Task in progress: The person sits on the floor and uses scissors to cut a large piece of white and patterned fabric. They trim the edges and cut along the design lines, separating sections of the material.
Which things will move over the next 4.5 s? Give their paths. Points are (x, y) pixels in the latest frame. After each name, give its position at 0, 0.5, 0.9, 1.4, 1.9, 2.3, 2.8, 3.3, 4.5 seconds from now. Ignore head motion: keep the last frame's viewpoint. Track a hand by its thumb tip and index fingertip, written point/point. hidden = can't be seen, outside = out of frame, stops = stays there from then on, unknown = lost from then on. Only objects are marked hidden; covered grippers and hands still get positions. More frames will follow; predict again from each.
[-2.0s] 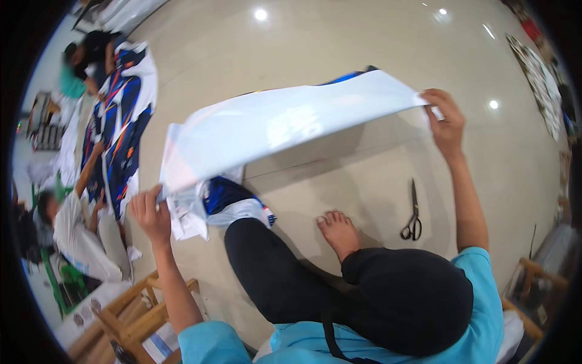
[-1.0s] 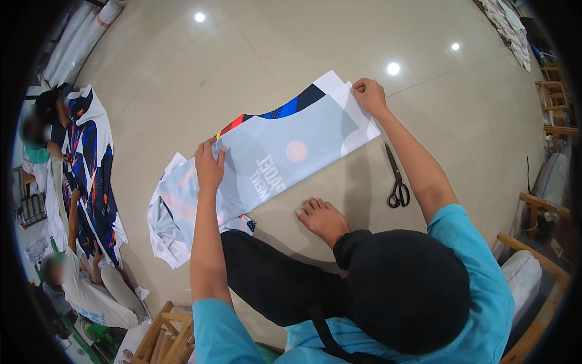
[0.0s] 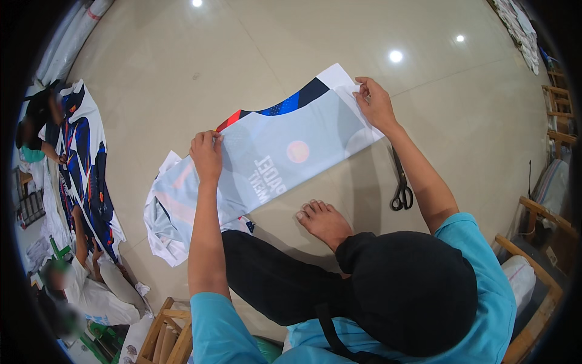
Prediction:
white and pale blue printed fabric: (261, 166) (261, 165) (262, 165) (256, 159) (254, 156) (253, 155) (252, 153) (254, 155) (259, 173)
left hand: (221, 138)/(216, 134) (223, 137)/(219, 133) (223, 140)/(221, 136) (207, 136)/(202, 135) (217, 139)/(205, 129) (278, 195)/(272, 183) (275, 192)/(273, 188) (271, 186)/(266, 178) (278, 194)/(237, 169)
right hand: (356, 94)/(357, 83) (359, 92)/(359, 90) (360, 91)/(360, 88) (357, 79)/(359, 75) (337, 69)/(344, 65) (356, 101)/(366, 89) (360, 102)/(368, 91) (361, 104)/(368, 93) (365, 114)/(372, 105)

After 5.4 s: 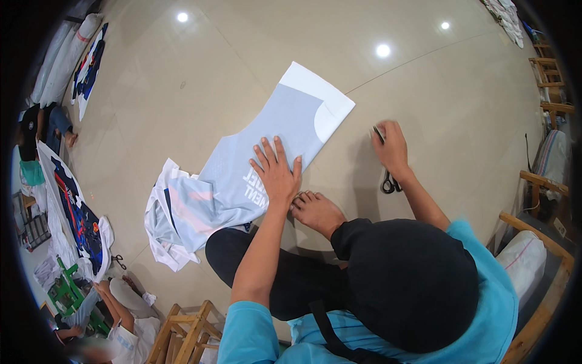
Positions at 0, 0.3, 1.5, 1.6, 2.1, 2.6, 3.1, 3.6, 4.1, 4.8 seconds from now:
large black scissors: (388, 164) (389, 161) (355, 169) (355, 168) (356, 168) (354, 167) stops
right hand: (373, 134)/(380, 127) (389, 182)/(397, 173) (355, 186)/(366, 187) (355, 184)/(366, 185) (353, 182)/(365, 184) stops

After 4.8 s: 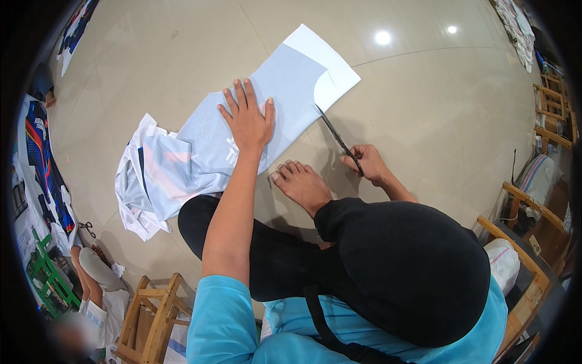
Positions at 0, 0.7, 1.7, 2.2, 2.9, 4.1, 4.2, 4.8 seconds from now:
large black scissors: (341, 143) (339, 144) (333, 139) (330, 140) (320, 144) (312, 144) (312, 143) (309, 133)
right hand: (341, 158)/(351, 163) (340, 162)/(345, 165) (332, 155)/(341, 160) (328, 158)/(334, 162) (315, 161)/(321, 168) (304, 155)/(307, 163) (304, 155)/(307, 163) (300, 143)/(305, 154)

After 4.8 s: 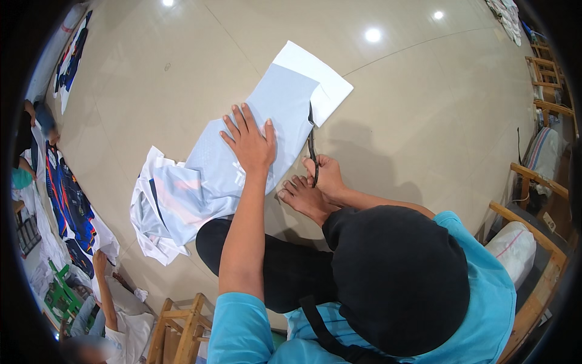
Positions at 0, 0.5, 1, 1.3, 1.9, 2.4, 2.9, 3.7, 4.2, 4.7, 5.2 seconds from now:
large black scissors: (311, 147) (307, 145) (306, 140) (305, 139) (303, 135) (301, 135) (300, 129) (300, 124) (299, 122) (298, 118) (299, 116)
right hand: (303, 157)/(309, 167) (299, 159)/(304, 167) (295, 153)/(300, 162) (293, 152)/(297, 161) (290, 148)/(294, 158) (288, 146)/(290, 157) (288, 139)/(291, 150) (286, 132)/(287, 143) (282, 130)/(284, 142) (284, 123)/(284, 135) (283, 121)/(283, 134)

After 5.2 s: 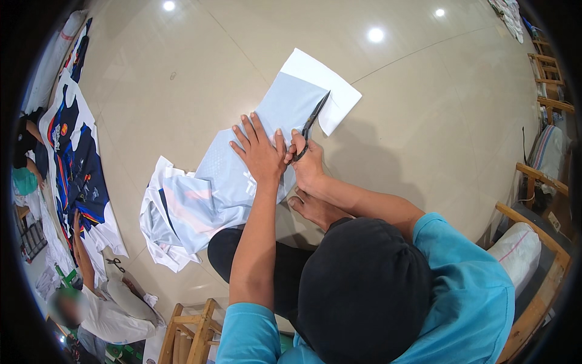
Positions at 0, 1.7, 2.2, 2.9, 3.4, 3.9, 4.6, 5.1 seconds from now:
large black scissors: (308, 125) (345, 125) (362, 109) (362, 104) (362, 105) (358, 101) stops
right hand: (293, 130)/(293, 143) (343, 139)/(349, 147) (367, 125)/(380, 124) (367, 119)/(380, 118) (368, 121)/(382, 119) (363, 118)/(377, 116) stops

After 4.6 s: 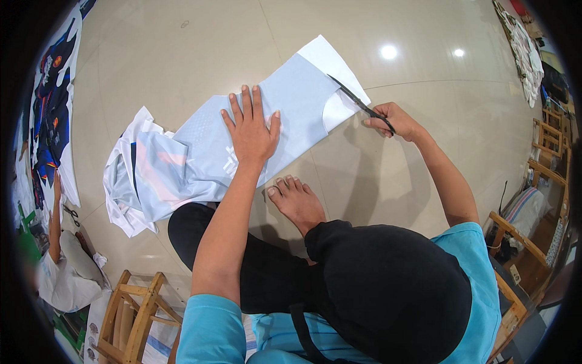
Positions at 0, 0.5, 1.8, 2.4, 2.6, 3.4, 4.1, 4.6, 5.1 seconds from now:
large black scissors: (363, 106) (364, 106) (355, 98) (351, 96) (349, 95) (348, 91) stops
right hand: (365, 123)/(378, 126) (366, 125)/(381, 126) (357, 117)/(370, 120) (353, 114)/(367, 118) (352, 113)/(365, 116) (350, 110)/(364, 113) stops

